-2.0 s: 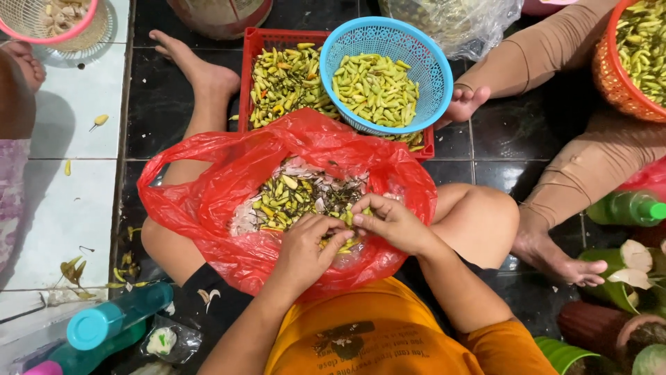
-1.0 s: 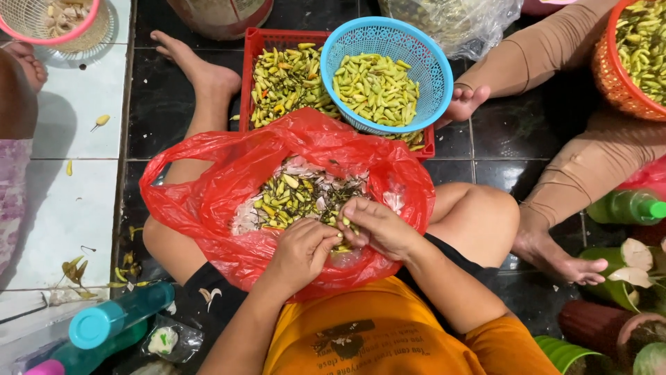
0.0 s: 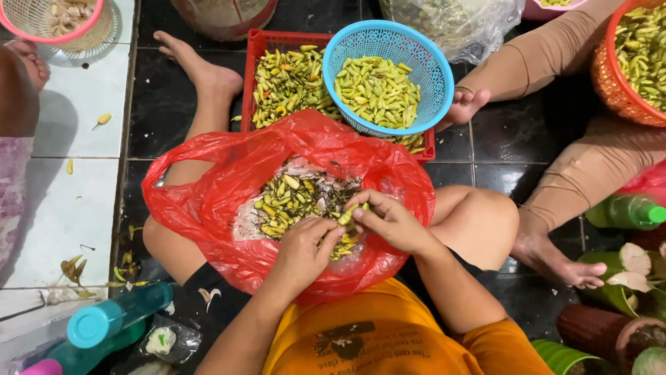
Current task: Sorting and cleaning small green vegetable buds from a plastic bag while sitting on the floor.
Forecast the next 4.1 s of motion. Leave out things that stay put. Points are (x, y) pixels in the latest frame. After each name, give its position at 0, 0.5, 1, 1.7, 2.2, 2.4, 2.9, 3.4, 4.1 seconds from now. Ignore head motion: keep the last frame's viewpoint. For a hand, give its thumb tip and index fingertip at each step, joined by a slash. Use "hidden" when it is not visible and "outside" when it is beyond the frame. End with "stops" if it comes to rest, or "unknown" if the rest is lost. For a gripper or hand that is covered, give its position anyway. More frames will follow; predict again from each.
handful of small green chilies: (353, 214) (356, 216) (360, 219) (366, 224) (371, 214) (370, 214) (368, 214) (366, 207) (363, 207)
left hand: (342, 230)/(341, 234) (342, 233)/(346, 233) (342, 249)/(334, 235) (344, 233)/(346, 233) (321, 219)/(316, 210) (324, 221)/(321, 212) (354, 234)/(346, 224) (352, 226)/(350, 220) (335, 214)/(338, 211)
right hand: (355, 213)/(345, 205) (359, 204)/(351, 205) (363, 242)/(365, 234) (357, 226)/(349, 215) (349, 230)/(347, 214) (350, 230)/(354, 221) (354, 227)/(353, 215) (358, 212)/(354, 203) (362, 193)/(353, 187)

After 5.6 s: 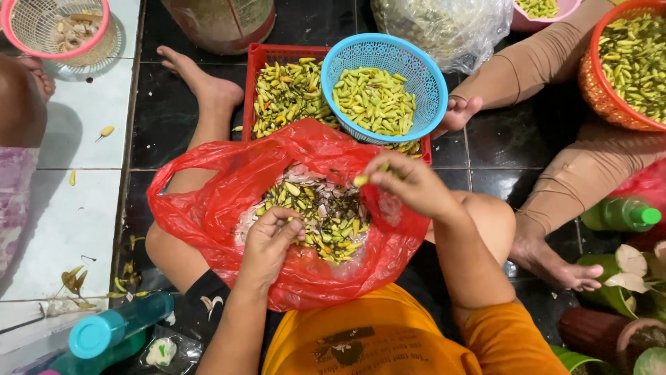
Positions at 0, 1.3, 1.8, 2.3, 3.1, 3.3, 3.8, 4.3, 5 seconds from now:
handful of small green chilies: hidden (357, 215) (351, 229) (360, 216) (350, 225) (347, 227) (349, 230) (354, 227) (357, 221)
left hand: (297, 221)/(298, 215) (323, 243)/(326, 218) (338, 241)/(340, 245) (337, 243)/(333, 241) (318, 219)/(318, 223) (325, 228)/(326, 231) (332, 230)/(328, 234) (337, 234)/(333, 238) (295, 213)/(293, 211)
right hand: (373, 179)/(365, 176) (357, 224)/(352, 214) (347, 235)/(347, 233) (356, 226)/(354, 215) (346, 234)/(343, 223) (361, 225)/(343, 216) (346, 227)/(340, 230) (346, 230)/(341, 227) (345, 227)/(340, 222)

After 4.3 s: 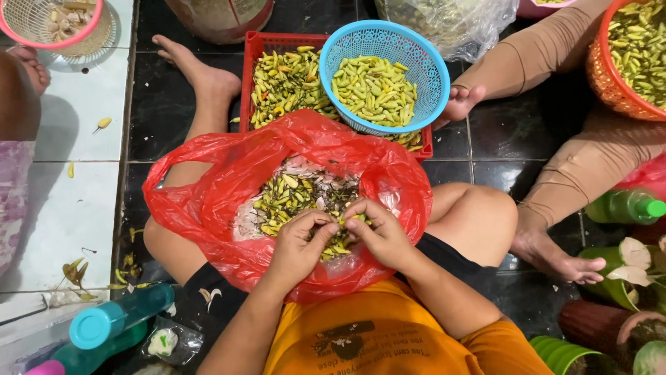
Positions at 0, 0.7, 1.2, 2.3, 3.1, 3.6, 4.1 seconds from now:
handful of small green chilies: (354, 219) (357, 213) (359, 225) (391, 198) (368, 206) (389, 202) (390, 196)
left hand: (337, 226)/(333, 230) (294, 204)/(292, 202) (335, 224)/(333, 223) (354, 229)/(345, 230) (352, 216)/(355, 215) (354, 206)/(350, 206) (349, 213)/(341, 201)
right hand: (346, 222)/(341, 219) (346, 218)/(341, 213) (338, 230)/(341, 222) (373, 196)/(368, 189) (368, 197)/(364, 200) (389, 188)/(386, 182) (375, 195)/(372, 185)

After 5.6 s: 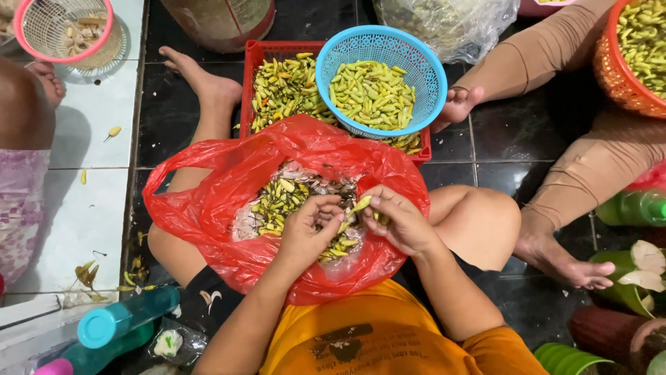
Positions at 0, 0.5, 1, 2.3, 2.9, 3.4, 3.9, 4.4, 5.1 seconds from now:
handful of small green chilies: (369, 208) (364, 217) (391, 214) (395, 216) (397, 213) (387, 219) (384, 212) (366, 212) (362, 227)
left hand: (340, 219)/(339, 200) (339, 214)/(323, 188) (354, 225)/(345, 217) (354, 224)/(354, 221) (348, 227)/(346, 220) (345, 218)/(344, 214) (351, 214)/(348, 205) (343, 225)/(345, 212) (333, 201)/(334, 199)
right hand: (374, 198)/(363, 195) (349, 222)/(349, 214) (385, 196)/(379, 191) (393, 195)/(387, 198) (381, 213)/(377, 204) (388, 203)/(380, 200) (376, 199)/(368, 193) (362, 209)/(355, 201) (362, 205)/(356, 210)

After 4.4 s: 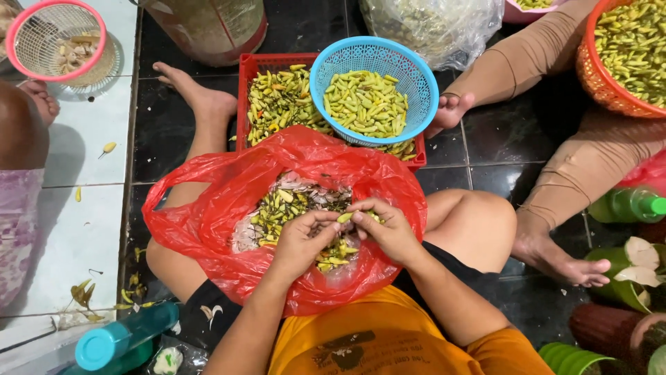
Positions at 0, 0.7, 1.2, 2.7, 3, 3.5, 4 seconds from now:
handful of small green chilies: (359, 217) (356, 232) (348, 243) (347, 254) (344, 259) (365, 237) (357, 252)
left hand: (337, 231)/(338, 218) (325, 208)/(326, 206) (305, 201)/(308, 204) (327, 260)/(322, 259) (319, 252)/(320, 269) (342, 300)/(340, 299) (328, 270)/(331, 265)
right hand: (355, 214)/(347, 207) (355, 211)/(349, 215) (330, 254)/(327, 244) (334, 261)/(332, 253) (334, 262)/(333, 260) (354, 240)/(347, 232) (347, 266)/(340, 265)

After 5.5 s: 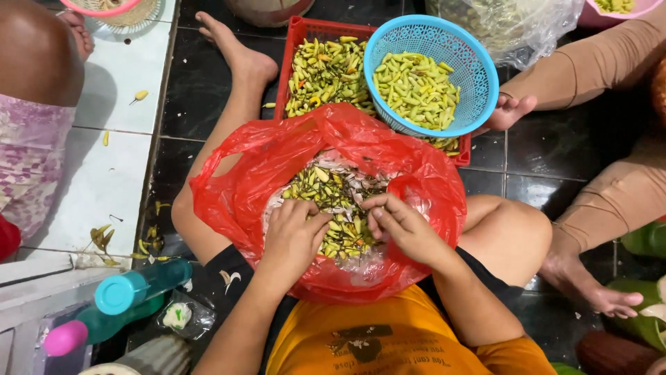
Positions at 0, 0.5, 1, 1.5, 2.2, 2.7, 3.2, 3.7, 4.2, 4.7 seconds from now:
handful of small green chilies: hidden (343, 223) (352, 222) (368, 205) (356, 210) (348, 221) (357, 209) (350, 225) (369, 213) (344, 228)
left hand: (328, 225)/(329, 219) (336, 230)/(338, 220) (338, 229)/(340, 228) (311, 227)/(310, 215) (319, 226)/(313, 223) (336, 231)/(337, 228) (328, 221)/(331, 219) (326, 215)/(325, 216) (300, 214)/(296, 205) (318, 232)/(307, 230)
right hand: (378, 210)/(363, 203) (343, 234)/(341, 217) (351, 222)/(348, 215) (372, 204)/(367, 192) (344, 213)/(338, 203) (348, 214)/(339, 210) (360, 196)/(353, 192) (336, 238)/(334, 222) (372, 198)/(361, 189) (327, 249)/(326, 221)

